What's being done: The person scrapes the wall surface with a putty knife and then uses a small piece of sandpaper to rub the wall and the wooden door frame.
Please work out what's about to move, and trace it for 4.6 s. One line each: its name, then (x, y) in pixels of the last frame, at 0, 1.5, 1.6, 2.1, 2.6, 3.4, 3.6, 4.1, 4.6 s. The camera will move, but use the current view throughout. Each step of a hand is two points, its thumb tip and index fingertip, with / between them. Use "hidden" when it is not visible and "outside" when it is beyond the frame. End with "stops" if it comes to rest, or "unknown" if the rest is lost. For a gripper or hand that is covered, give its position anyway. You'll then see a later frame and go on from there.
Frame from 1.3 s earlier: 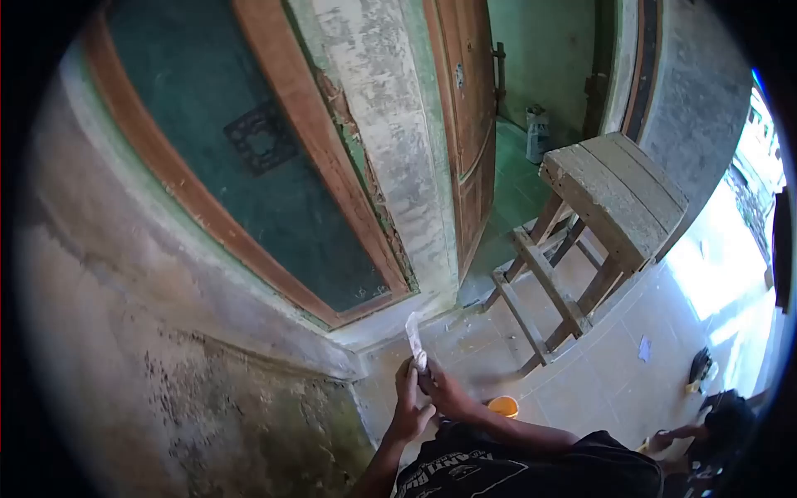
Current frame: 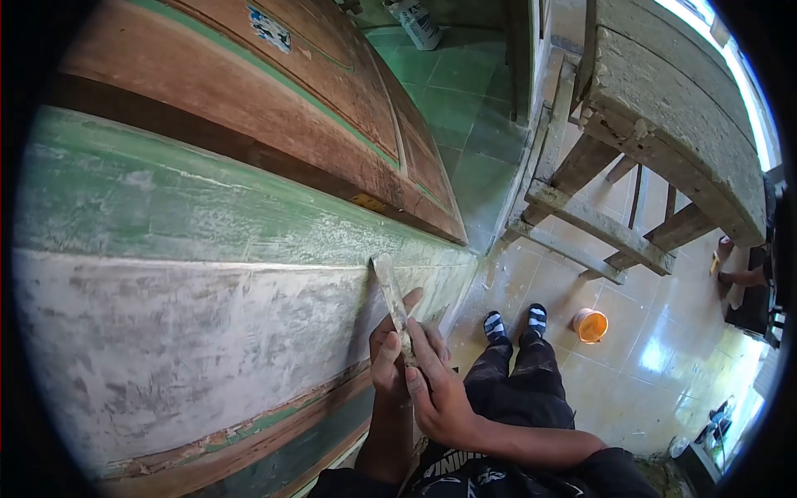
metal putty knife: (397, 310) (384, 314) (385, 305) (382, 312) (378, 300) (365, 319) (364, 300) (357, 315) (350, 306)
left hand: (386, 329)/(416, 294) (372, 327)/(404, 294) (373, 322)/(402, 289) (371, 320)/(404, 291) (364, 317)/(398, 283) (358, 331)/(394, 298) (349, 319)/(386, 285) (344, 324)/(383, 292) (335, 321)/(378, 284)
right hand: (410, 371)/(414, 321) (394, 383)/(402, 328) (394, 376)/(406, 317) (392, 379)/(400, 324) (386, 381)/(394, 320) (386, 395)/(392, 336) (383, 389)/(386, 328) (378, 397)/(381, 338) (373, 397)/(375, 334)

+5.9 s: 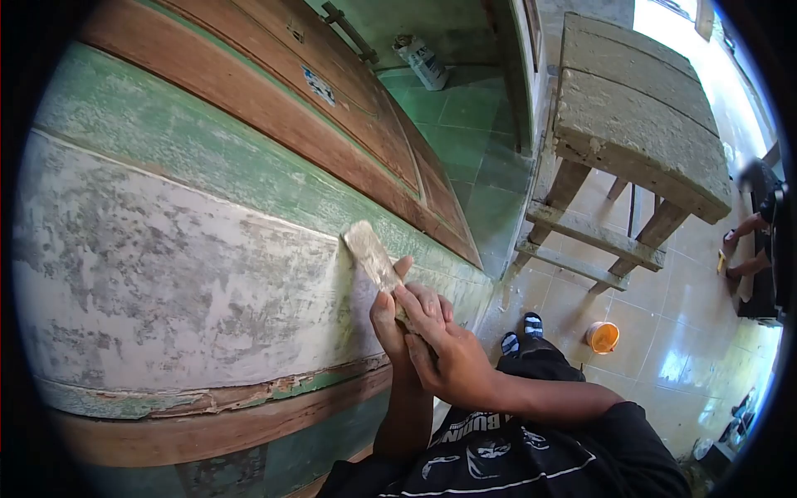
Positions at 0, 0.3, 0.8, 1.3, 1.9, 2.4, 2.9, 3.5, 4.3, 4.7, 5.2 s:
metal putty knife: (384, 273) (369, 253) (345, 245) (344, 251) (420, 278) (405, 270) (403, 276) (433, 286) (437, 292) stops
left hand: (367, 293)/(399, 257) (355, 274)/(388, 231) (326, 272)/(357, 210) (329, 279)/(362, 220) (418, 298)/(436, 272) (401, 292)/(422, 272) (398, 295)/(422, 271) (429, 298)/(457, 291) (430, 297)/(452, 303) stops
right hand: (408, 346)/(403, 294) (408, 331)/(397, 274) (393, 324)/(373, 265) (401, 336)/(375, 277) (445, 332)/(438, 287) (423, 334)/(420, 286) (425, 336)/(416, 291) (443, 331)/(445, 293) (443, 330)/(447, 302) (450, 327)/(451, 299) (448, 325)/(448, 299)

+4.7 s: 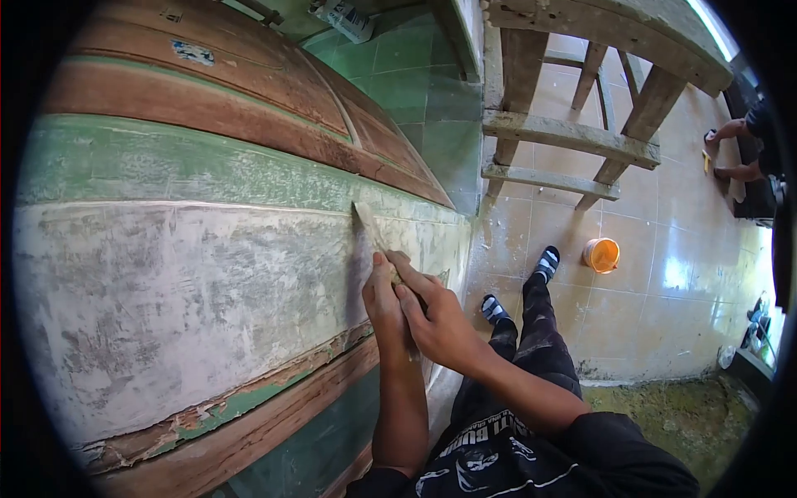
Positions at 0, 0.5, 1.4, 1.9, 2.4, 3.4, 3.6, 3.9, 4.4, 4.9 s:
metal putty knife: (377, 244) (380, 238) (372, 246) (379, 240) (382, 240) (390, 241) (392, 244) (393, 248) (355, 243) (351, 250)
left hand: (375, 254)/(404, 257) (372, 251)/(402, 252) (361, 258)/(392, 256) (369, 251)/(399, 249) (371, 253)/(401, 256) (395, 247)/(413, 250) (394, 249)/(413, 252) (392, 252)/(414, 254) (351, 257)/(391, 243) (351, 269)/(387, 256)
right hand: (403, 286)/(397, 248) (402, 284)/(395, 248) (398, 294)/(391, 257) (400, 289)/(394, 253) (402, 285)/(397, 249) (409, 283)/(401, 259) (413, 282)/(406, 255) (411, 287)/(408, 257) (380, 298)/(373, 249) (377, 311)/(370, 264)

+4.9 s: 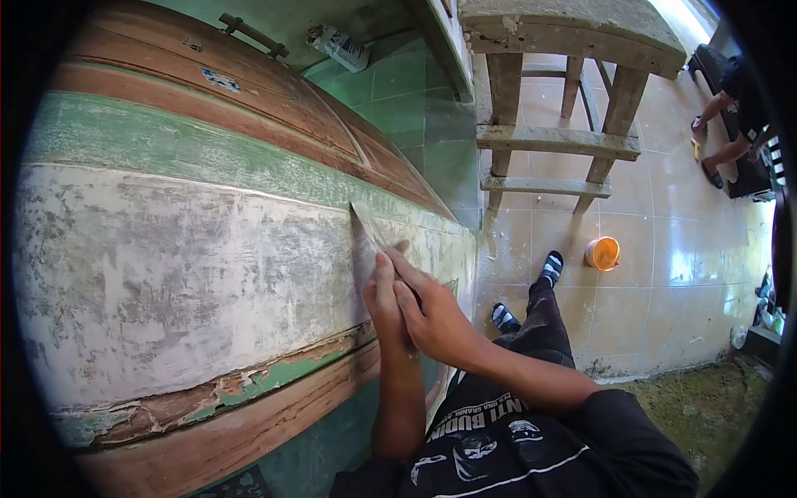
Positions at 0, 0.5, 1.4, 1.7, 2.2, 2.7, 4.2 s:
metal putty knife: (375, 240) (409, 252) (410, 232) (412, 232) (410, 235) (412, 251) (410, 248)
left hand: (376, 256)/(404, 248) (412, 267)/(434, 263) (409, 241)/(430, 242) (410, 239)/(427, 242) (407, 245)/(426, 244) (407, 275)/(432, 268) (403, 283)/(427, 266)
right hand: (399, 288)/(391, 251) (427, 293)/(422, 262) (428, 262)/(422, 243) (431, 261)/(421, 243) (430, 259)/(420, 242) (433, 275)/(423, 254) (424, 276)/(420, 250)

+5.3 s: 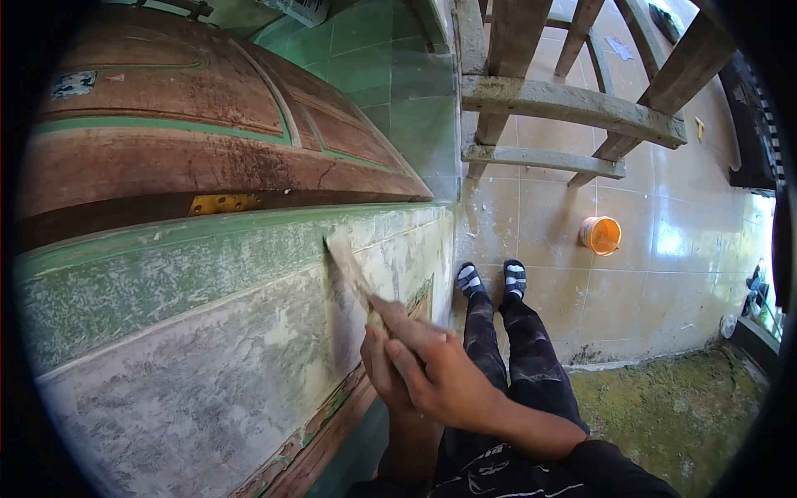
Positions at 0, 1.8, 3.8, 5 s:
metal putty knife: (360, 288) (357, 305) (369, 280) (365, 294)
left hand: (425, 327)/(376, 317) (420, 340)/(392, 357) (440, 317)/(394, 304) (426, 340)/(387, 310)
right hand: (394, 348)/(380, 302) (391, 367)/(376, 315) (398, 342)/(385, 298) (397, 351)/(385, 301)

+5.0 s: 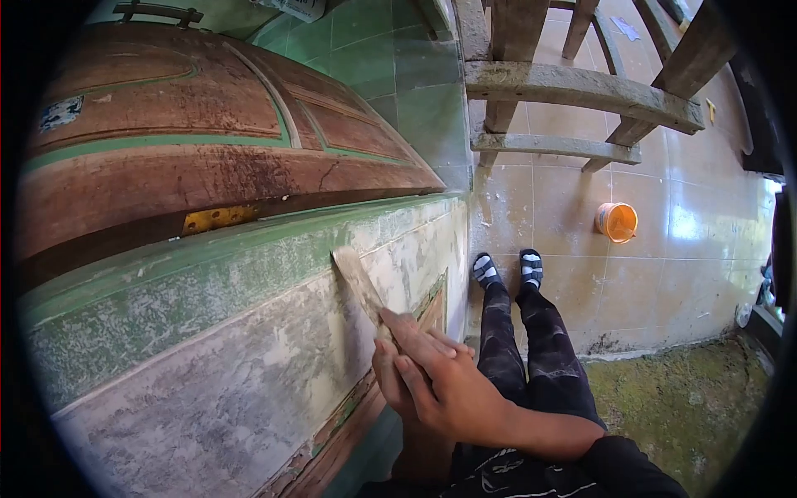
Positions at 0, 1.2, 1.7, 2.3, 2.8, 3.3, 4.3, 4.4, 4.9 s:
metal putty knife: (370, 303) (427, 402) (438, 487) outside (512, 438) (467, 400) (415, 341) (406, 331) (384, 309)
left hand: (436, 347)/(395, 316) (436, 430)/(459, 416) outside/(474, 470) outside/(516, 490) (539, 438)/(563, 410) (512, 443)/(537, 382) (419, 363)/(455, 352) (409, 349)/(444, 348) (387, 336)/(420, 330)
right hand: (403, 363)/(390, 311) (462, 443)/(441, 407) outside/(452, 486) outside (557, 478)/(523, 458) (549, 460)/(507, 379) (441, 387)/(438, 366) (434, 384)/(428, 359) (413, 356)/(408, 325)

